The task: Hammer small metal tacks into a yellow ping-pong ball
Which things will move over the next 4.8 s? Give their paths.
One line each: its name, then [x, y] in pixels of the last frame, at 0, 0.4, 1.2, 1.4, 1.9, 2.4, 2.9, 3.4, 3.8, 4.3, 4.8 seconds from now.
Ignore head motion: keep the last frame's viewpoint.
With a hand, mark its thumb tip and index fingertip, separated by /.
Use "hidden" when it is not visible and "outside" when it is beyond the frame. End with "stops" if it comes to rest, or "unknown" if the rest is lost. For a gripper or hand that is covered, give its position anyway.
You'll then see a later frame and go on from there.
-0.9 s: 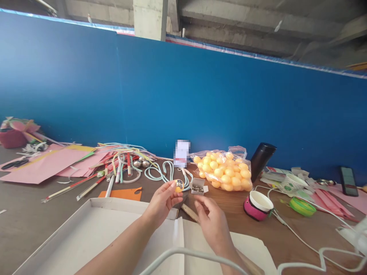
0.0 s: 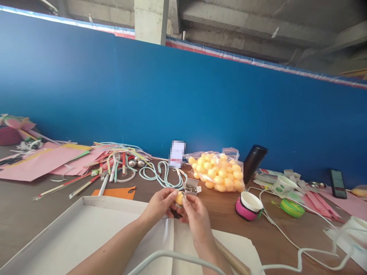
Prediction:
yellow ping-pong ball studded with tacks: [180, 199] [181, 196] [184, 189] [182, 189] [184, 192] [189, 195] [208, 190] [204, 191] [195, 193] [187, 194] [183, 196]
small metal tack: hidden hidden hidden hidden hidden hidden hidden hidden [187, 192] [180, 196] [181, 194]
left hand: [179, 190]/[179, 195] [185, 199]/[183, 204] [182, 186]/[186, 188] [179, 185]/[185, 193] [181, 187]/[184, 194] [180, 185]/[179, 194] [193, 189]/[194, 189] [193, 185]/[193, 186] [185, 190]/[184, 193] [180, 195]/[181, 192] [180, 193]/[179, 197]
right hand: [186, 196]/[185, 196] [192, 199]/[192, 196] [190, 193]/[187, 186] [186, 196]/[186, 184] [182, 197]/[185, 186] [189, 194]/[189, 191] [207, 189]/[206, 188] [203, 189]/[202, 189] [194, 193]/[197, 186] [191, 193]/[190, 187] [188, 194]/[184, 189]

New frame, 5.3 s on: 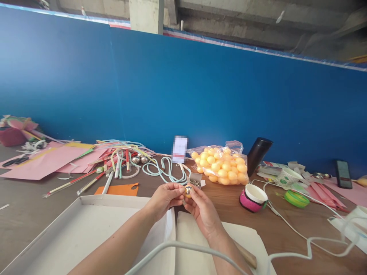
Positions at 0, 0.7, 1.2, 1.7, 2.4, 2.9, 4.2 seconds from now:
right hand: [192, 189]/[188, 184] [192, 190]/[188, 184] [192, 190]/[189, 183] [193, 190]/[190, 181] [193, 190]/[190, 182] [194, 190]/[190, 181] [196, 192]/[194, 179]

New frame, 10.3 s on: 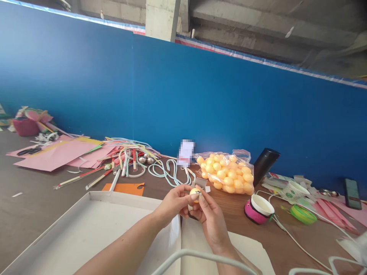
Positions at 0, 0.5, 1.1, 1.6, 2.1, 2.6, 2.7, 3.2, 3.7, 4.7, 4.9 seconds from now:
yellow ping-pong ball studded with tacks: [195, 195] [195, 195] [186, 185] [178, 179] [183, 184] stops
small wooden-handled hammer: [244, 260] [244, 260] [198, 216] [211, 203] [215, 207] [212, 208] stops
left hand: [195, 194]/[197, 193] [191, 192]/[197, 193] [181, 183]/[186, 182] [174, 178]/[176, 177] [183, 183]/[184, 174] [181, 181]/[184, 176] stops
right hand: [202, 197]/[199, 185] [203, 195]/[198, 187] [197, 216]/[194, 208] [208, 201]/[209, 194] [207, 204]/[209, 194] [204, 204]/[205, 194] stops

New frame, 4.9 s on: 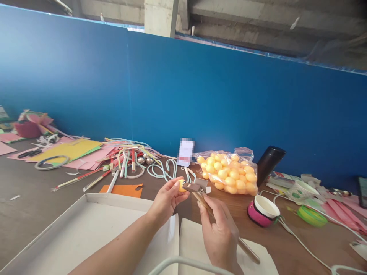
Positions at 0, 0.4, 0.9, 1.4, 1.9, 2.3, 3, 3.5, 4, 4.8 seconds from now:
yellow ping-pong ball studded with tacks: [182, 186] [182, 185] [182, 185] [182, 186] [181, 186] [182, 187] [174, 180] [181, 184] [192, 195] [222, 193]
small wooden-handled hammer: [209, 211] [209, 211] [209, 211] [209, 211] [208, 211] [208, 212] [202, 214] [208, 232] stops
left hand: [180, 183]/[183, 178] [180, 182]/[182, 178] [180, 182]/[181, 178] [180, 183]/[182, 180] [180, 182]/[181, 180] [180, 183]/[181, 181] [170, 178]/[174, 174] [176, 182]/[182, 179] [188, 191]/[193, 189] [196, 191]/[197, 192]
right hand: [203, 207]/[204, 197] [203, 206]/[203, 196] [203, 205]/[204, 196] [203, 206]/[204, 196] [202, 205]/[204, 196] [202, 206]/[203, 196] [202, 213]/[198, 204] [199, 208]/[195, 200] [198, 198]/[194, 188] [226, 193]/[227, 190]

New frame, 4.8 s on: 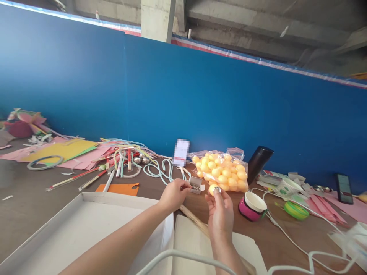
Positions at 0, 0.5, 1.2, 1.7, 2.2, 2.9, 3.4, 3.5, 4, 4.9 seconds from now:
yellow ping-pong ball studded with tacks: [214, 190] [208, 190] [208, 190] [206, 190] [206, 190] [199, 190] [188, 193] stops
small metal tack: hidden hidden hidden hidden hidden [191, 186] [187, 190] [186, 191] [186, 192] hidden
left hand: [190, 189]/[191, 189] [201, 187]/[202, 188] [201, 188]/[200, 187] [199, 186]/[198, 185] [200, 185]/[199, 182] [190, 185]/[189, 184] [185, 191]/[186, 194] [185, 192]/[186, 195] [184, 193]/[186, 196] [184, 195]/[184, 197]
right hand: [218, 190]/[219, 187] [211, 191]/[211, 186] [211, 190]/[210, 187] [209, 189]/[209, 187] [208, 191]/[208, 186] [204, 191]/[201, 186] [193, 194]/[192, 185] stops

